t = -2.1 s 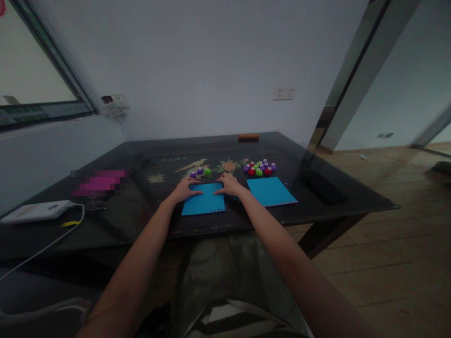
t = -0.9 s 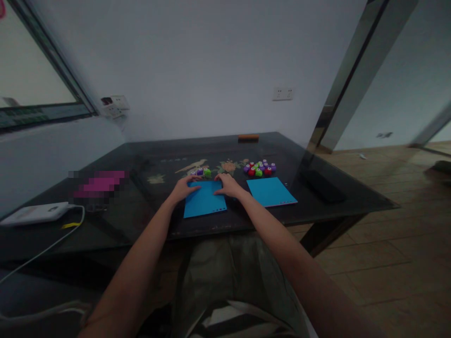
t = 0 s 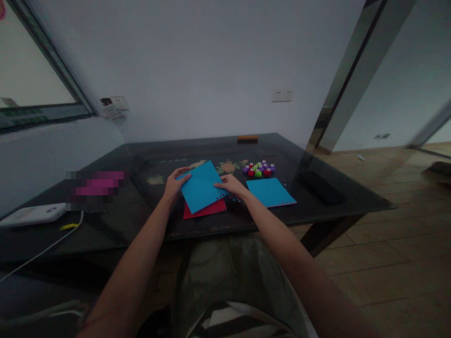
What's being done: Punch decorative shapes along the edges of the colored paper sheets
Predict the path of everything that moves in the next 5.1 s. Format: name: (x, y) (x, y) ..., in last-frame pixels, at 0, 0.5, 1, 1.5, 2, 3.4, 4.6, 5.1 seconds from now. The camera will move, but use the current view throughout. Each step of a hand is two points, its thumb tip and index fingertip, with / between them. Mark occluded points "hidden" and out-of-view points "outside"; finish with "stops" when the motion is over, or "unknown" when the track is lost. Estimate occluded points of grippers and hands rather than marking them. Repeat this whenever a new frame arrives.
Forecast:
blue paper sheet: (203, 187) (206, 175) (203, 170) (191, 162) (181, 159) (172, 158) (201, 157) (216, 156)
purple craft punch: hidden hidden hidden hidden hidden (200, 174) (232, 173) (232, 177)
left hand: (192, 175)/(189, 170) (203, 185)/(204, 181) (201, 182)/(200, 180) (194, 176)/(193, 174) (189, 174)/(189, 171) (183, 171)/(182, 169) (207, 171)/(208, 171) (220, 173)/(220, 171)
right hand: (213, 186)/(215, 187) (218, 176)/(220, 179) (218, 173)/(219, 174) (222, 167)/(219, 176) (214, 171)/(213, 169) (203, 176)/(202, 169) (228, 174)/(230, 170) (234, 180)/(232, 174)

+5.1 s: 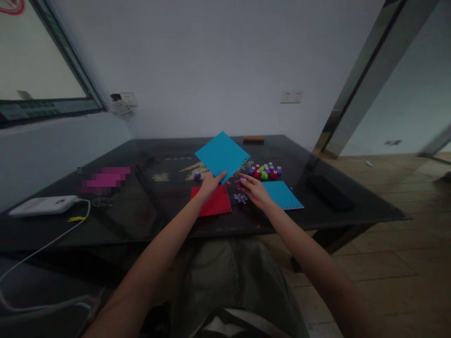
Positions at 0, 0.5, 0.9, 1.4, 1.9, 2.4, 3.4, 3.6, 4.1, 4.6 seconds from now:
blue paper sheet: (223, 157) (223, 162) (225, 161) (226, 162) (229, 166) stops
left hand: (227, 174)/(226, 172) (227, 181)/(224, 173) (227, 181)/(225, 175) (228, 182)/(226, 174) (228, 184)/(227, 177) (228, 184)/(226, 177) (228, 184)/(226, 179) (228, 185)/(226, 182) stops
right hand: (240, 181)/(239, 176) (239, 184)/(239, 179) (240, 183)/(240, 179) (240, 183)/(242, 180) (239, 183)/(244, 182) stops

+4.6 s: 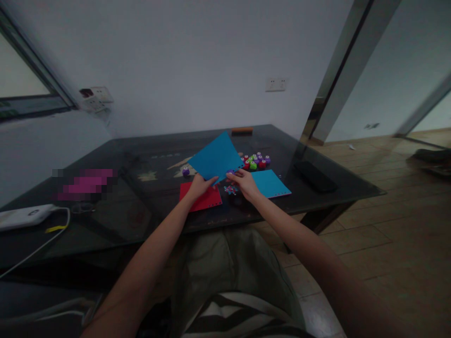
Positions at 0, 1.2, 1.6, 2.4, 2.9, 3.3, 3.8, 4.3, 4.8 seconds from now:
right hand: (226, 174)/(232, 175) (227, 174)/(231, 174) (228, 174)/(232, 174) (229, 174)/(233, 173) (227, 174)/(231, 173) (230, 172)/(229, 170) (237, 164)/(230, 176) (238, 164)/(230, 177) (229, 175)/(233, 181)

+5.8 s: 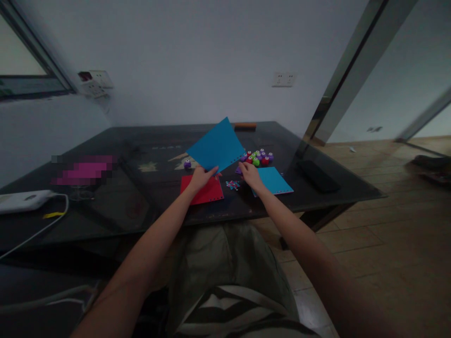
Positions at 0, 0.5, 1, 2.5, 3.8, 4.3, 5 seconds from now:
blue paper sheet: (217, 147) (212, 145) (210, 147) (225, 155) (257, 160) (271, 177) (269, 180)
purple craft punch: (240, 170) (238, 166) (268, 151) hidden hidden (271, 157) (271, 157)
left hand: (219, 168)/(218, 171) (215, 166)/(215, 168) (214, 167)/(213, 173) (222, 174)/(219, 176) (240, 168)/(241, 165) (254, 180)/(252, 176) (251, 180)/(251, 175)
right hand: (239, 163)/(238, 171) (238, 164)/(235, 164) (262, 150)/(265, 147) (255, 151)/(252, 156) (272, 162)/(272, 160) (283, 175)/(284, 170) (283, 178)/(282, 172)

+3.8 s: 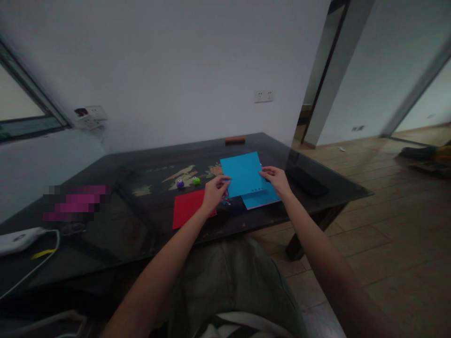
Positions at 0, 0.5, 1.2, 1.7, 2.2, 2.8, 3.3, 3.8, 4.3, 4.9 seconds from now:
blue paper sheet: (242, 175) (259, 188) (258, 192) stops
left hand: (230, 183)/(230, 180) (245, 193)/(242, 188) (242, 193)/(242, 187) (252, 210)/(248, 194) (252, 209)/(253, 200) (251, 207)/(252, 200) (240, 199)/(244, 193) (184, 190)/(185, 189) (189, 202)/(188, 193) (185, 196)/(187, 190)
right hand: (259, 173)/(260, 171) (273, 184)/(273, 179) (273, 186)/(272, 181) (275, 188)/(273, 182) (258, 178)/(255, 177) (255, 179)/(254, 177) (256, 173)/(254, 172) (206, 194)/(206, 188) (202, 204)/(203, 190) (207, 190)/(203, 188)

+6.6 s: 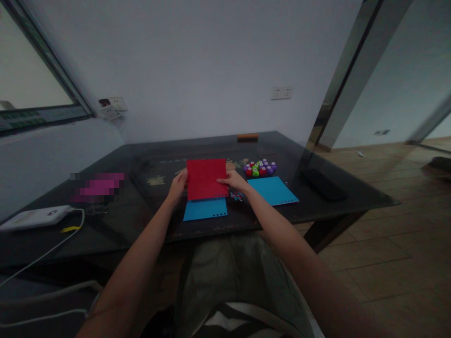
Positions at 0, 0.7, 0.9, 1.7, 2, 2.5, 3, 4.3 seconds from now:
red paper sheet: (207, 179) (223, 162) (227, 159) (232, 158) (233, 158) (232, 154) stops
green craft punch: (208, 175) (208, 175) (208, 175) (212, 171) (220, 172) (222, 178) stops
left hand: (188, 172)/(193, 172) (205, 177)/(205, 173) (209, 177)/(205, 171) (217, 173)/(213, 169) (225, 176)/(223, 170) (223, 176)/(223, 172) (226, 179)/(223, 175) (226, 182)/(222, 174)
right hand: (216, 181)/(218, 182) (230, 168)/(230, 167) (233, 167)/(233, 165) (234, 169)/(236, 166) (234, 168)/(237, 165) (234, 166)/(236, 161) stops

